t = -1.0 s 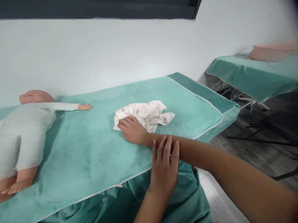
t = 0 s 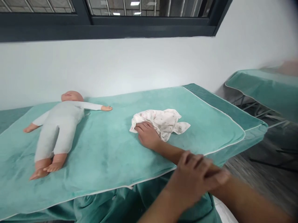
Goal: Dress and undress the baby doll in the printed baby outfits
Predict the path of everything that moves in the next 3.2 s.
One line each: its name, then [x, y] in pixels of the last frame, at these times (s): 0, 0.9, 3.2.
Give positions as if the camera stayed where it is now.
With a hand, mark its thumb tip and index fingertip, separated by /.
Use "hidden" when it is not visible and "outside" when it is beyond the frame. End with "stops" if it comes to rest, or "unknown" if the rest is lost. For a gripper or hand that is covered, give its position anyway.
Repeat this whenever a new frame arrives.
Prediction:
left hand: [208, 178]/[223, 172] [161, 148]/[169, 142] unknown

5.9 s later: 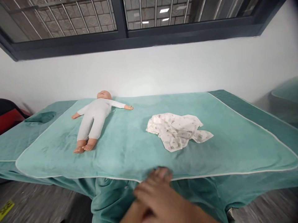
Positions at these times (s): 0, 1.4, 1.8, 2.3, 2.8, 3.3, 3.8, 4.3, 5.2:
printed baby shirt: [172, 129] [149, 127] [139, 125] [139, 128] [139, 131] [142, 133] [145, 145] [148, 149] [155, 138]
printed baby pants: [200, 136] [200, 136] [184, 166] [210, 130] [231, 133] stops
left hand: [171, 186]/[174, 183] [159, 131]/[158, 126] [119, 116]/[124, 112] unknown
right hand: [144, 205]/[140, 188] [149, 120]/[147, 114] [171, 153]/[161, 141] [197, 122]/[193, 117] [152, 140]/[150, 127] [177, 129]/[171, 124] [160, 127]/[157, 126] [169, 134]/[164, 134] [177, 112]/[175, 110]

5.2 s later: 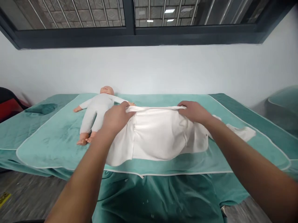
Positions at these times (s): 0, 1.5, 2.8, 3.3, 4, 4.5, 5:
printed baby shirt: [157, 133] [153, 129] [153, 126] [147, 126] [139, 128] [150, 127] [150, 127]
left hand: [133, 112]/[129, 109] [148, 118]/[144, 114] [148, 118]/[145, 114] [148, 118]/[146, 114] [145, 120]/[145, 115] [148, 118]/[146, 116] [148, 118]/[146, 115]
right hand: [180, 110]/[177, 108] [174, 116]/[176, 118] [185, 118]/[186, 120] [172, 128]/[171, 129] [158, 130]/[156, 128] [178, 118]/[178, 118] [190, 116]/[190, 118]

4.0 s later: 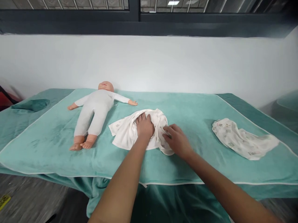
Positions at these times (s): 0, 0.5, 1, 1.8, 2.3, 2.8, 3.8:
printed baby shirt: [142, 130] [154, 130] [154, 129] [152, 129] [153, 129] [153, 127] [151, 135]
left hand: [149, 122]/[149, 116] [152, 120]/[150, 116] [152, 119]/[149, 116] [117, 125]/[117, 125] [127, 121]/[128, 117] [135, 146]/[139, 143] [142, 119]/[140, 113]
right hand: [165, 135]/[162, 132] [188, 121]/[188, 122] [202, 119]/[201, 122] [187, 116]/[186, 114] [184, 115]/[181, 114] [184, 142]/[179, 141] [157, 115]/[157, 110]

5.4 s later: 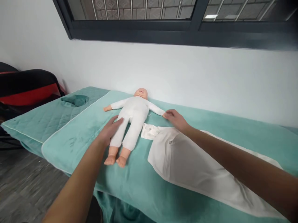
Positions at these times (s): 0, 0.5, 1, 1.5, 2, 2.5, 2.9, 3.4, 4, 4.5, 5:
baby doll: [134, 113] [133, 113] [178, 125] [220, 159] [212, 162] [216, 161] [212, 161] [225, 161] [225, 161] [225, 161] [211, 156]
printed baby shirt: [196, 164] [196, 164] [196, 164] [196, 164] [181, 157] [175, 156] [178, 156] [181, 155] [220, 169] [229, 172] [221, 170]
left hand: [124, 118]/[121, 117] [124, 111]/[129, 113] [168, 128]/[167, 122] [209, 155]/[207, 151] [178, 150]/[179, 149] [158, 132]/[159, 134] [177, 145]/[175, 146] [179, 143]/[175, 138] [202, 126]/[201, 130] [258, 170]/[257, 173] [255, 140]/[250, 130]
right hand: [165, 114]/[166, 113] [137, 96]/[140, 101] [184, 97]/[182, 98] [219, 125]/[218, 119] [170, 137]/[171, 133] [178, 136]/[177, 133] [177, 133]/[179, 133] [240, 141]/[231, 153] [234, 153]/[230, 152] [235, 156]/[227, 151] [229, 158]/[226, 149]

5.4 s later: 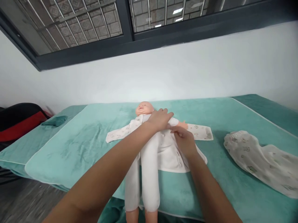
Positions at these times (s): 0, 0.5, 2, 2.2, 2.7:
baby doll: [146, 139] [138, 143] [144, 154] stops
printed baby shirt: [167, 149] [168, 145] [144, 140] [138, 142] [148, 140]
left hand: [167, 124]/[169, 119] [155, 125]/[160, 125] [112, 147]/[117, 139] [111, 147]/[110, 137] [112, 148]/[115, 141]
right hand: [175, 132]/[171, 132] [191, 124]/[191, 127] [156, 159]/[160, 159] [149, 164]/[156, 170] [170, 148]/[173, 148]

